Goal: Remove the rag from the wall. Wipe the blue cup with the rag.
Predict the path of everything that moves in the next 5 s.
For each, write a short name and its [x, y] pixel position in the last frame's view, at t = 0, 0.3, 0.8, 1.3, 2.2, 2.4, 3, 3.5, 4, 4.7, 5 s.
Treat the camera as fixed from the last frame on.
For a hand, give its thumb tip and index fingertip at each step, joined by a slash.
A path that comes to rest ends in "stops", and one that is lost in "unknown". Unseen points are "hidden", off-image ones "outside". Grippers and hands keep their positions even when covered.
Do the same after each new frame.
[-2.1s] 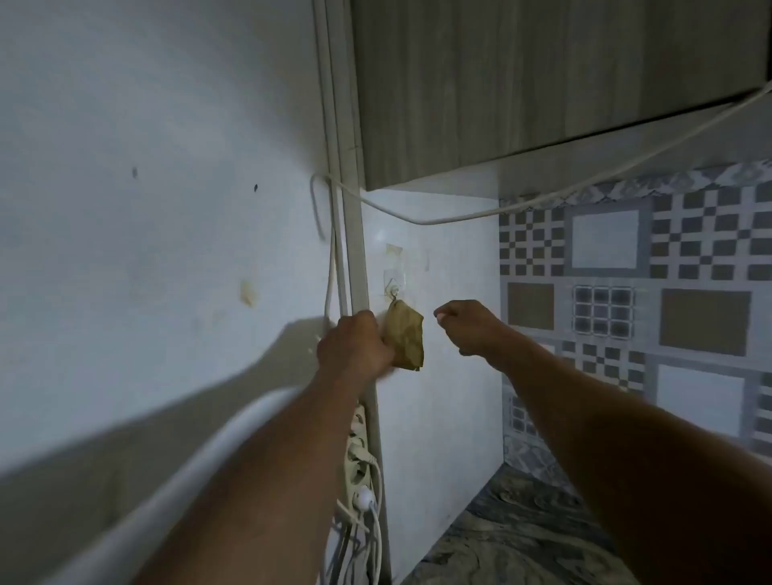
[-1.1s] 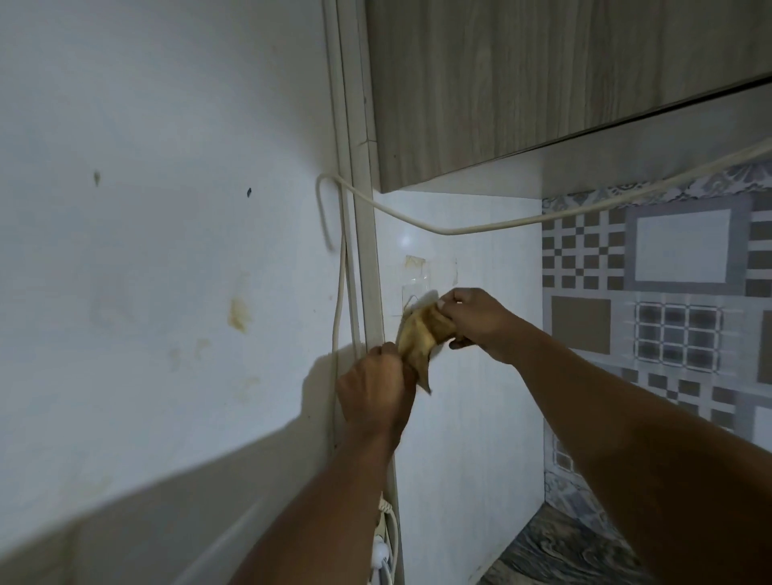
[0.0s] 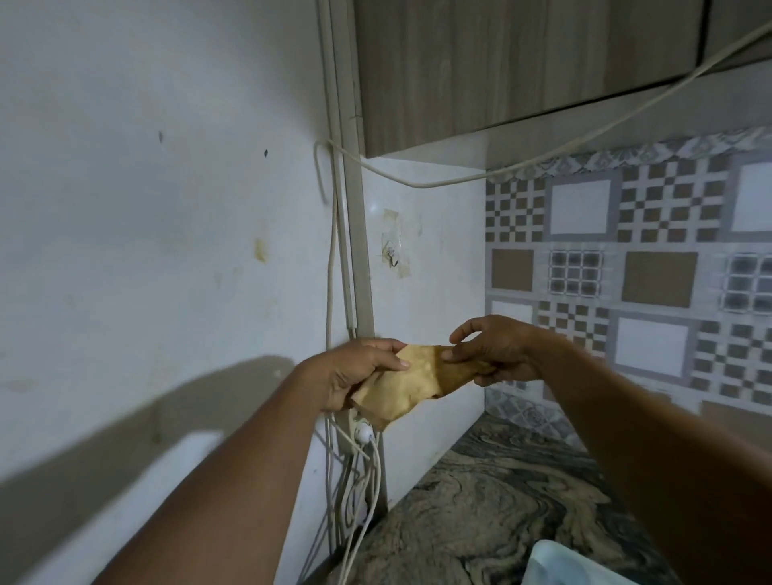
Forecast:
yellow rag: [413, 379] [440, 397] [478, 396] [520, 441] outside outside [610, 568] [627, 556] [621, 498] [617, 486] [600, 477]
translucent blue cup: hidden outside outside outside outside outside [585, 560] [594, 540] [600, 524] [587, 510] [568, 494]
left hand: [409, 369]/[419, 364] [440, 373]/[447, 366] [472, 360]/[466, 362] [523, 400]/[508, 394] outside outside [574, 536]/[581, 538] [604, 516]/[603, 525] [607, 497]/[597, 518] [595, 491]/[581, 483] [567, 451]/[597, 479]
right hand: [445, 362]/[450, 348] [458, 380]/[472, 403] [509, 364]/[499, 361] [530, 422]/[532, 418] outside outside/[664, 577] [603, 531]/[568, 547] [621, 522]/[585, 527] [625, 497]/[602, 509] [620, 482]/[598, 492] [605, 491]/[595, 457]

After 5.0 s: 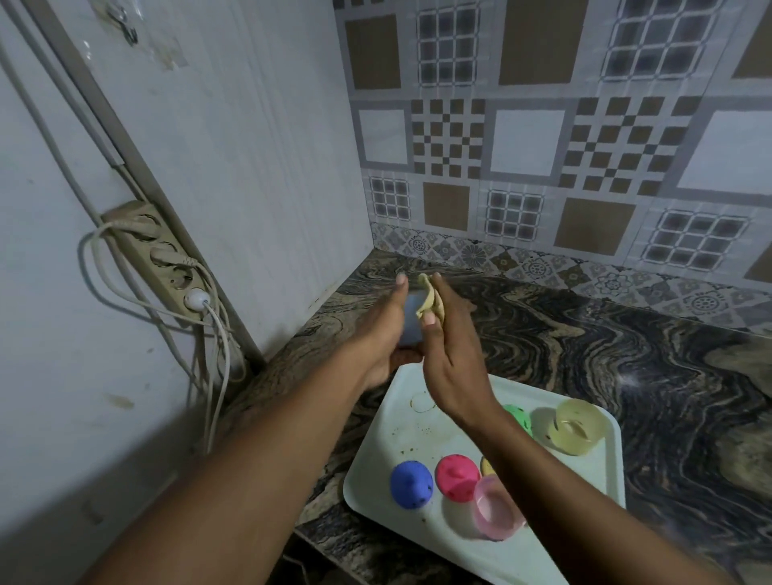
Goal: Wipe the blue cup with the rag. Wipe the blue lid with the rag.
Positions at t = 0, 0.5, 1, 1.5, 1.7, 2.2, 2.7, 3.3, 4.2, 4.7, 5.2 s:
yellow rag: [431, 299] [442, 292] [448, 293] [461, 315] [421, 287] [423, 278] [434, 317] [418, 334] [404, 404] [471, 411] [408, 405]
translucent blue cup: [413, 318] [422, 313] [419, 316] [398, 308] [398, 305] [393, 299] [402, 307] [378, 347] [313, 434] [302, 447] [302, 447]
blue lid: [411, 484] [411, 484] [411, 484] [411, 484] [411, 484] [411, 484] [411, 484] [411, 484] [411, 484] [415, 482] [401, 414]
left hand: [405, 278]/[437, 299] [403, 280]/[413, 312] [431, 308]/[413, 297] [400, 298]/[396, 294] [388, 281]/[408, 299] [404, 296]/[395, 295] [409, 301]/[398, 282] [394, 331]/[383, 332] [352, 436]/[332, 388] [407, 476]/[403, 472] [392, 402]/[395, 396]
right hand: [432, 313]/[431, 279] [445, 293]/[428, 288] [453, 285]/[426, 304] [480, 293]/[449, 301] [425, 292]/[412, 267] [433, 279]/[409, 268] [440, 288]/[416, 301] [424, 305]/[395, 322] [411, 365]/[389, 392] [488, 367]/[458, 395] [432, 436]/[405, 402]

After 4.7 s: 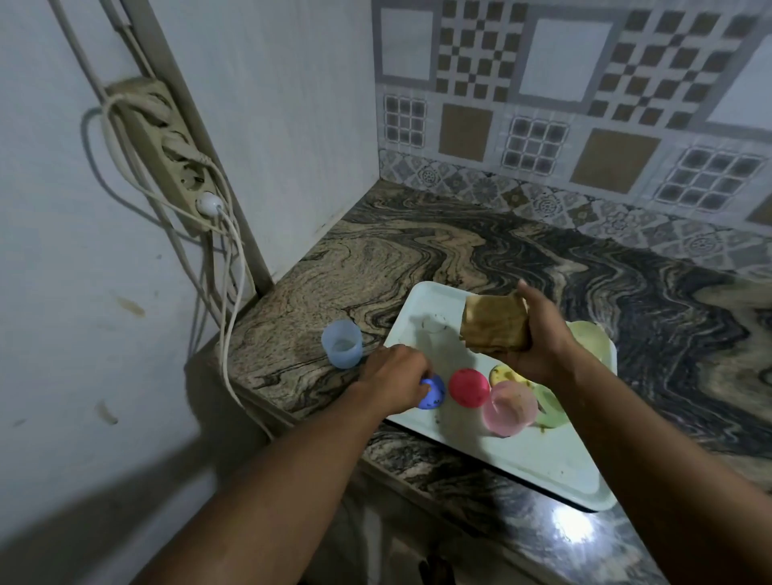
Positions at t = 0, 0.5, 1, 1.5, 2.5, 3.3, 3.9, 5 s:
yellow rag: [493, 323] [431, 318] [455, 313] [464, 299] [481, 268] [486, 265] [483, 260] [488, 257]
blue lid: [429, 391] [422, 326] [431, 294] [436, 304] [455, 267] [461, 263] [461, 242] [460, 252]
left hand: [423, 384]/[419, 382] [416, 314]/[417, 310] [422, 294]/[415, 294] [434, 283]/[431, 287] [459, 249]/[466, 264] [454, 257]/[458, 264] [458, 239]/[465, 238] [451, 243]/[434, 226]
right hand: [513, 283]/[482, 309] [453, 346]/[428, 315] [464, 290]/[437, 285] [456, 287]/[447, 288] [476, 255]/[458, 258] [483, 254]/[469, 257] [482, 251]/[479, 241] [486, 247]/[479, 241]

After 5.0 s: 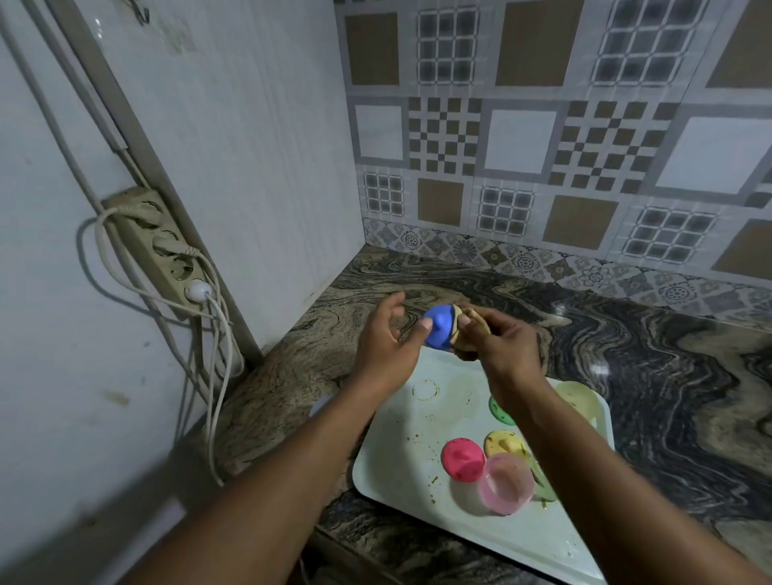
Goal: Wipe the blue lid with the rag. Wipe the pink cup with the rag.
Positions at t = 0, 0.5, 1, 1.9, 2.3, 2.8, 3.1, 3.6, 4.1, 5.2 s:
yellow rag: [467, 328] [461, 329] [416, 330] [375, 395] [370, 410] [377, 405] [384, 407] [380, 411] [439, 380] [489, 398]
blue lid: [439, 326] [430, 328] [407, 329] [322, 409] [315, 416] [317, 417] [317, 418] [318, 422] hidden [320, 411]
translucent pink cup: [505, 482] [505, 482] [505, 482] [505, 482] [505, 482] [505, 482] [505, 482] [505, 482] [505, 482] [472, 424]
left hand: [429, 318]/[413, 301] [426, 326]/[419, 322] [395, 319]/[384, 334] [335, 401]/[334, 395] [336, 407]/[333, 400] [343, 410]/[334, 404] [351, 427]/[332, 405] [352, 430]/[331, 406] [380, 382]/[373, 355] [455, 403]/[457, 408]
right hand: [464, 319]/[457, 312] [462, 327]/[450, 321] [417, 318]/[406, 323] [374, 370]/[360, 385] [377, 380]/[356, 398] [392, 377]/[367, 391] [400, 380]/[374, 391] [396, 382]/[369, 398] [465, 340]/[425, 363] [473, 391]/[453, 410]

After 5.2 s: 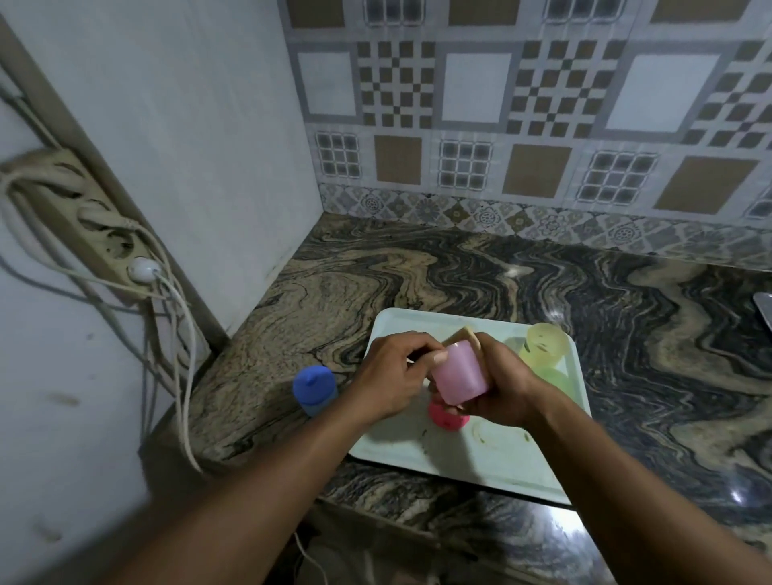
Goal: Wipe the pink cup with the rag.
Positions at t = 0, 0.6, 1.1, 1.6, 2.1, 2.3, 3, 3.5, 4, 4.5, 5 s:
yellow rag: [472, 345] [478, 329] [474, 321] [450, 289] [462, 283] [466, 272] [459, 281] [453, 294] [439, 271] [428, 313] [419, 343]
translucent pink cup: [458, 372] [457, 343] [451, 315] [428, 318] [435, 299] [438, 293] [436, 301] [429, 307] [404, 283] [385, 300] [333, 339]
left hand: [441, 354]/[443, 359] [450, 322]/[448, 329] [442, 299]/[424, 330] [412, 268]/[439, 316] [417, 263]/[445, 319] [430, 278]/[441, 305] [446, 321]/[441, 287] [448, 313]/[433, 283] [401, 282]/[405, 283] [382, 294]/[386, 287] [345, 352]/[340, 308]
right hand: [456, 340]/[438, 361] [474, 315]/[454, 329] [485, 283]/[451, 301] [455, 281]/[441, 289] [476, 278]/[450, 275] [485, 270]/[455, 267] [477, 278]/[449, 291] [467, 295]/[444, 305] [441, 280]/[424, 258] [434, 299]/[410, 299] [435, 301]/[399, 326]

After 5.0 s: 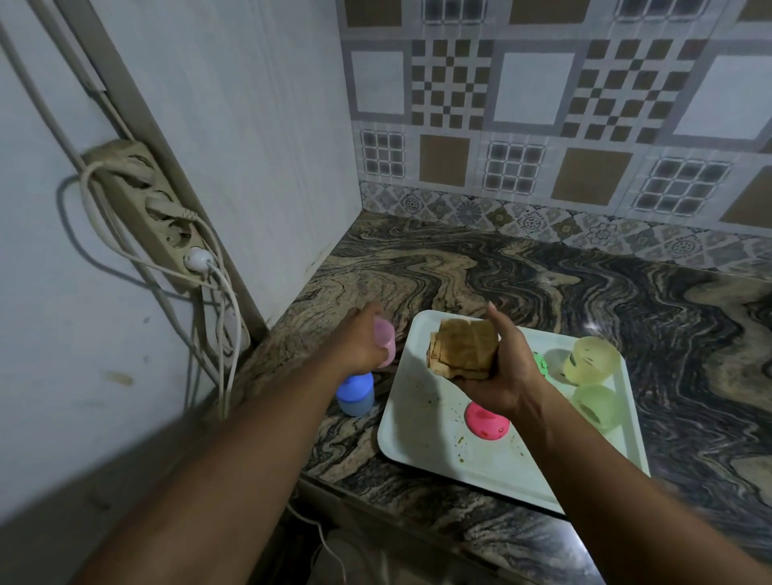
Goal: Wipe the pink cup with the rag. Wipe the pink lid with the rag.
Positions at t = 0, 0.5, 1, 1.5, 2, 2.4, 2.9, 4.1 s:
yellow rag: [463, 349] [479, 354] [544, 380] [511, 370] [522, 344] [498, 339] [512, 339] [515, 306]
pink lid: [487, 419] [487, 419] [493, 419] [493, 374] [478, 330] [485, 332] [488, 331] [494, 315]
left hand: [384, 352]/[380, 307] [397, 361]/[390, 312] [485, 421]/[480, 406] [488, 363]/[485, 359] [471, 329]/[456, 334] [474, 314]/[467, 325] [488, 308]/[491, 315] [486, 300]/[489, 309]
right hand: [482, 307]/[444, 330] [494, 340]/[480, 341] [552, 370]/[544, 373] [522, 390]/[501, 358] [539, 328]/[503, 318] [499, 328]/[486, 325] [514, 324]/[491, 319] [515, 302]/[500, 302]

